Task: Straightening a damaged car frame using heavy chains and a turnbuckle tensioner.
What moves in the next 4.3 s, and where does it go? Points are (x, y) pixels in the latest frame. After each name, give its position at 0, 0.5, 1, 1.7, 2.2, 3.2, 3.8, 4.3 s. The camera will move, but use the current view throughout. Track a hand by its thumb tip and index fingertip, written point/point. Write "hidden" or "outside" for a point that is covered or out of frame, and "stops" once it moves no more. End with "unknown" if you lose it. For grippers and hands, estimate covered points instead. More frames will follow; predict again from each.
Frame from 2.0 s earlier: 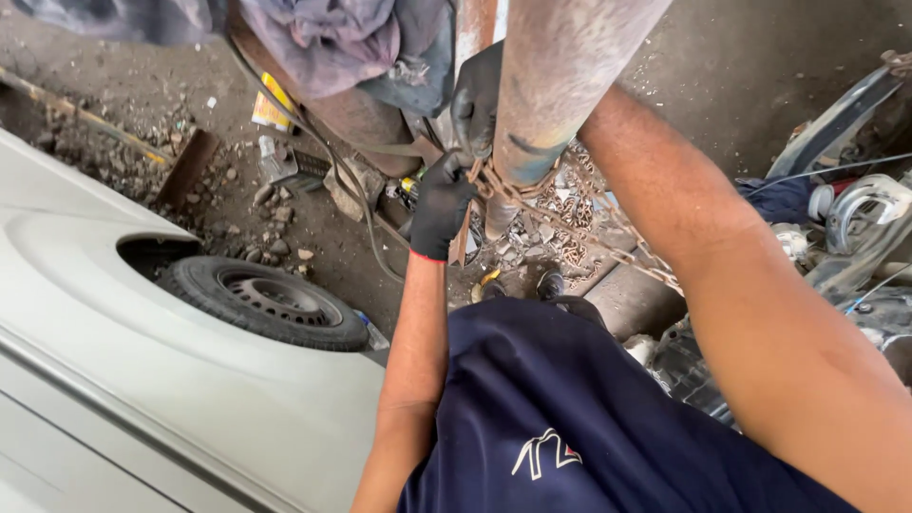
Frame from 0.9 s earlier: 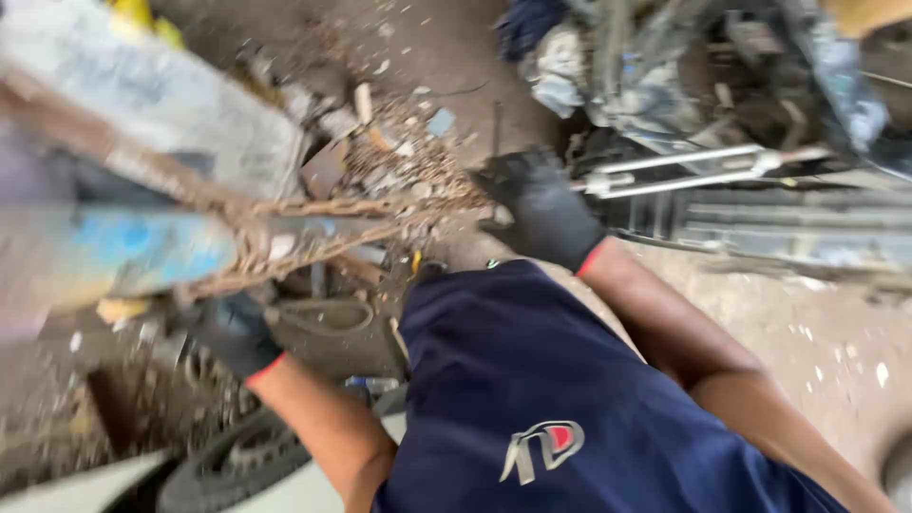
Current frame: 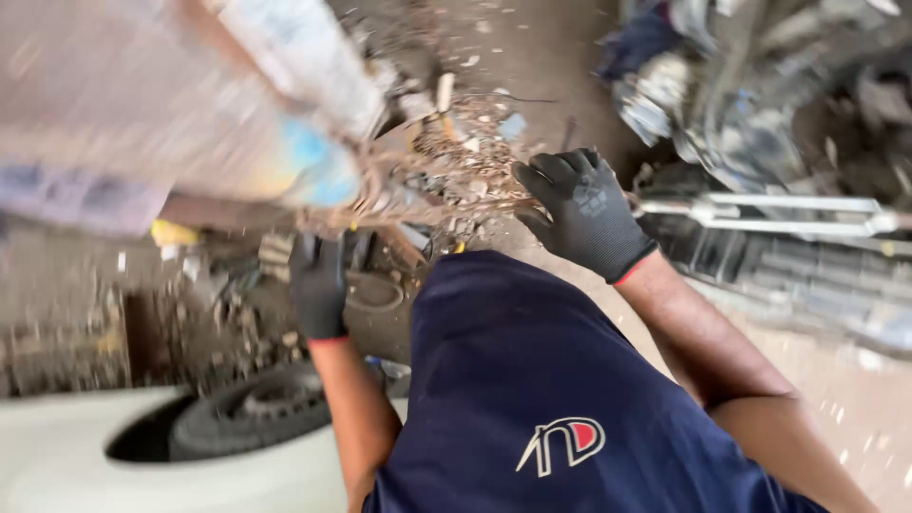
silver metal turnbuckle: (791, 215) (791, 215) (795, 207) (748, 211) (803, 208) (799, 228) (797, 231) (816, 234)
left hand: (336, 236)/(336, 229) (599, 229)/(606, 186) (666, 213)/(650, 199) (656, 230)/(637, 221) (691, 218)/(669, 211) (694, 236)/(674, 226) (688, 241)/(675, 228) (714, 253)/(696, 224)
right hand: (524, 217)/(522, 170) (640, 228)/(659, 187) (887, 235)/(854, 226) (822, 191)/(807, 185) (903, 199)/(893, 177) (879, 221)/(879, 204) (885, 221)/(875, 216) (894, 234)/outside

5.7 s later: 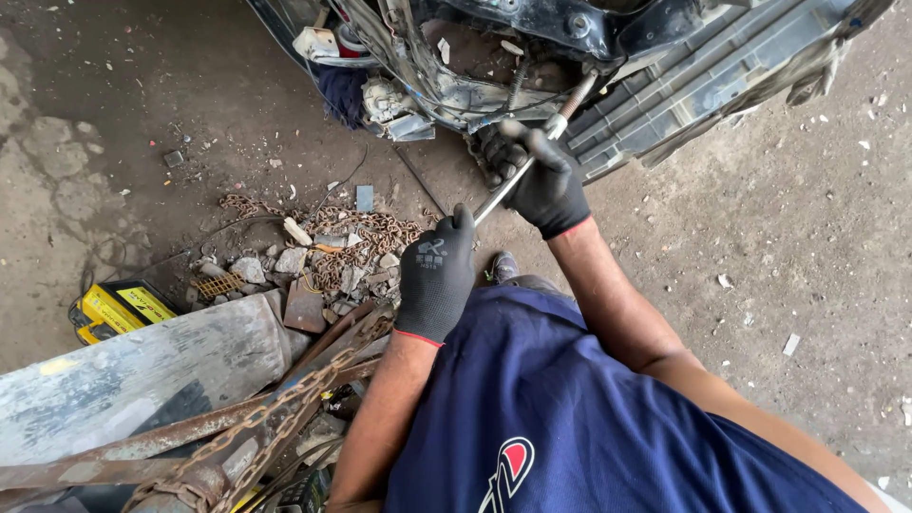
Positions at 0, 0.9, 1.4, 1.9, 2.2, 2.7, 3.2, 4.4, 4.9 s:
silver metal turnbuckle: (502, 190) (495, 183) (494, 183) (493, 180) (495, 176) (503, 166) (501, 177) (491, 182) (493, 177)
left hand: (462, 237)/(459, 206) (486, 216)/(449, 229) (486, 233)/(446, 231) (490, 229)/(454, 220) (513, 187)/(485, 187) (510, 189)/(475, 187) (522, 200)/(503, 211) (517, 200)/(481, 194) (512, 193)/(484, 183)
right hand: (535, 138)/(508, 125) (522, 161)/(490, 136) (528, 159)/(496, 128) (524, 155)/(502, 126) (522, 154)/(496, 125) (579, 59)/(561, 98) (564, 61)/(576, 115) (545, 88)/(532, 130) (529, 88)/(524, 127)

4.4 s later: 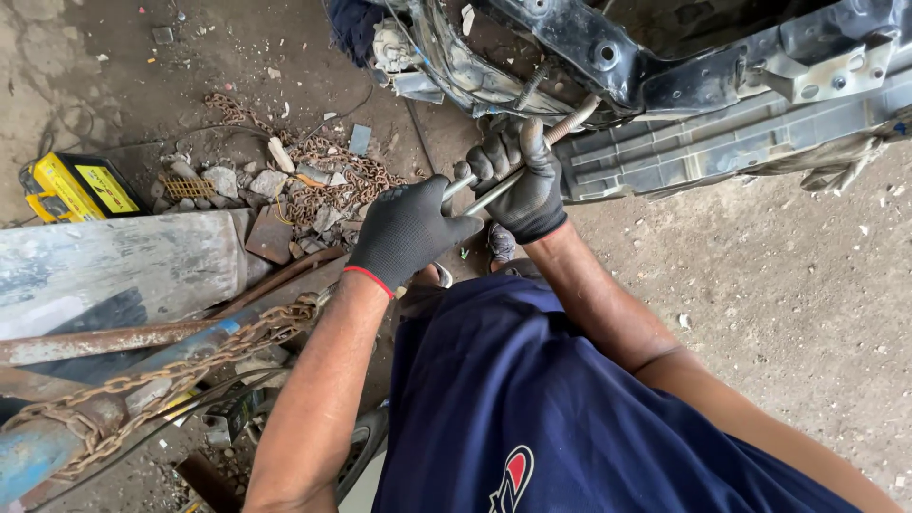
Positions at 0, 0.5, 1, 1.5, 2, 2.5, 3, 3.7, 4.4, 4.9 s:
silver metal turnbuckle: (459, 204) (463, 199) (462, 197) (461, 179) (470, 186) (466, 185) (467, 188) (459, 195) (467, 196) (455, 200)
left hand: (481, 231)/(448, 210) (478, 223)/(453, 200) (474, 215)/(450, 187) (464, 207)/(436, 193) (466, 217)/(463, 230) (449, 211)/(438, 211) (466, 220)/(436, 200) (432, 211)/(418, 204) (468, 216)/(447, 241) (468, 220)/(430, 216)
right hand: (542, 123)/(518, 160) (527, 115)/(511, 155) (532, 125)/(512, 157) (573, 66)/(558, 129) (577, 76)/(564, 136) (566, 80)/(566, 140) (568, 83)/(568, 140) (563, 77)/(568, 135) (566, 78)/(572, 136) (570, 78)/(575, 135)

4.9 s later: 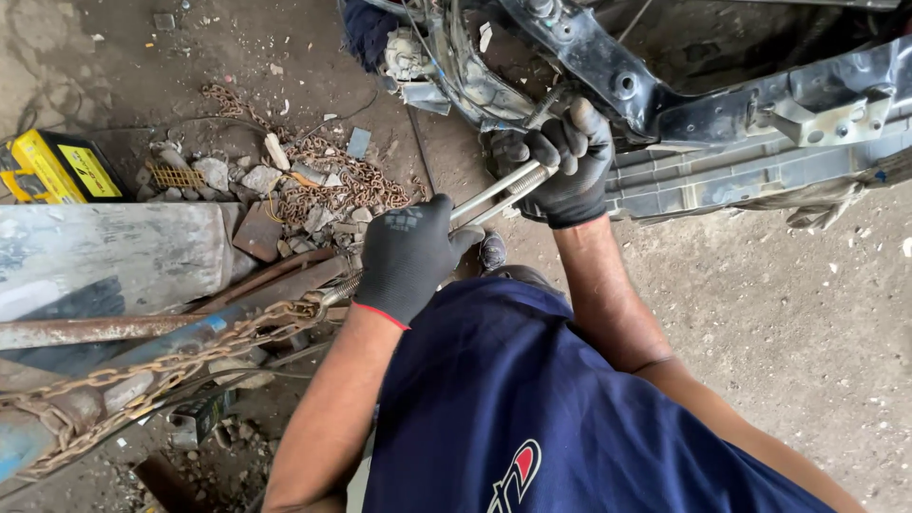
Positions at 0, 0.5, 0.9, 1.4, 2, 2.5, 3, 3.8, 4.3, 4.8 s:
left hand: (481, 232)/(443, 225) (470, 256)/(464, 266) (465, 236)/(450, 231) (463, 233)/(441, 221) (455, 237)/(440, 241) (449, 233)/(444, 237) (441, 226)/(433, 223) (467, 247)/(423, 247) (465, 247)/(438, 233) (466, 245)/(425, 237)
right hand: (592, 104)/(591, 158) (600, 95)/(592, 151) (596, 93)/(589, 147) (593, 91)/(589, 145) (545, 190)/(538, 202) (491, 231)/(495, 223) (480, 213)/(469, 196) (475, 238)/(464, 201) (481, 234)/(480, 200) (481, 237)/(469, 191)

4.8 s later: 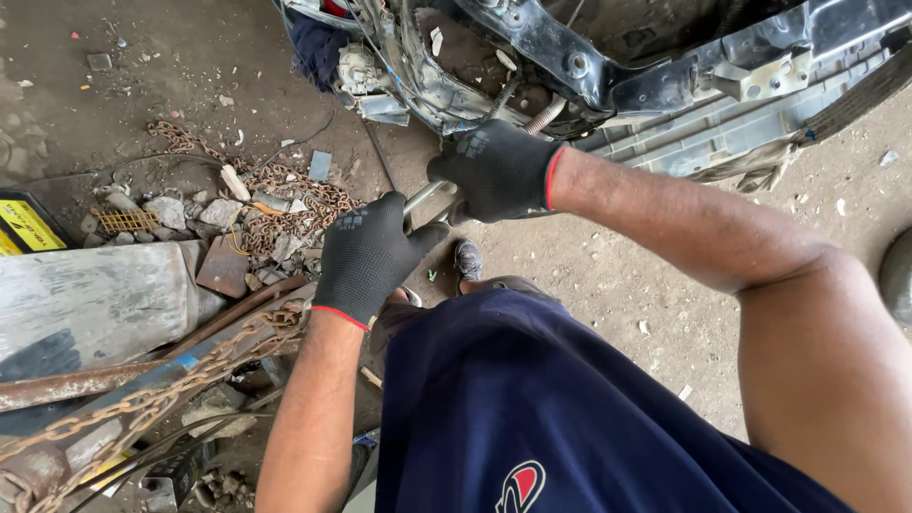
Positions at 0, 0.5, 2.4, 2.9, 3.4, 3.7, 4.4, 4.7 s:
silver metal turnbuckle: (430, 204) (435, 205) (443, 198) (437, 195) (442, 193) (443, 196) (441, 192) (447, 189)
flat steel bar: hidden hidden hidden hidden hidden (510, 194) (531, 268) (508, 274)
left hand: (445, 235)/(403, 232) (442, 228)/(398, 221) (422, 230)/(405, 216) (419, 228)/(401, 202) (420, 228)/(406, 207) (422, 232)/(402, 218) (421, 229)/(401, 213) (420, 228)/(404, 210)
right hand: (459, 225)/(441, 181) (454, 217)/(441, 175) (416, 105)/(395, 80) unknown

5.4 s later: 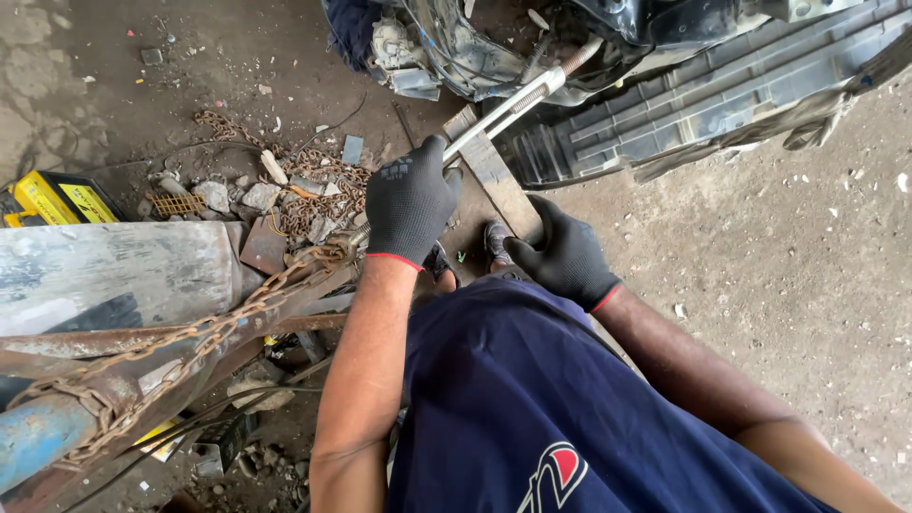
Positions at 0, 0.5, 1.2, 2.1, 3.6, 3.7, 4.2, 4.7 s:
flat steel bar: (524, 217) (508, 206) (488, 184) (485, 172) (420, 53) (433, 43) (430, 37) (423, 43)
left hand: (455, 169)/(437, 157) (446, 162)/(434, 152) (467, 164)/(445, 172) (488, 153)/(457, 149) (473, 163)/(455, 157) (478, 167)/(456, 157) (493, 158)/(460, 160) (487, 157)/(449, 157)
right hand: (511, 245)/(528, 192) (490, 231)/(502, 194) (471, 212)/(476, 194) (450, 193)/(456, 157) (415, 84)/(429, 68) (424, 85)/(442, 72) (439, 105)/(446, 79) (457, 10)/outside

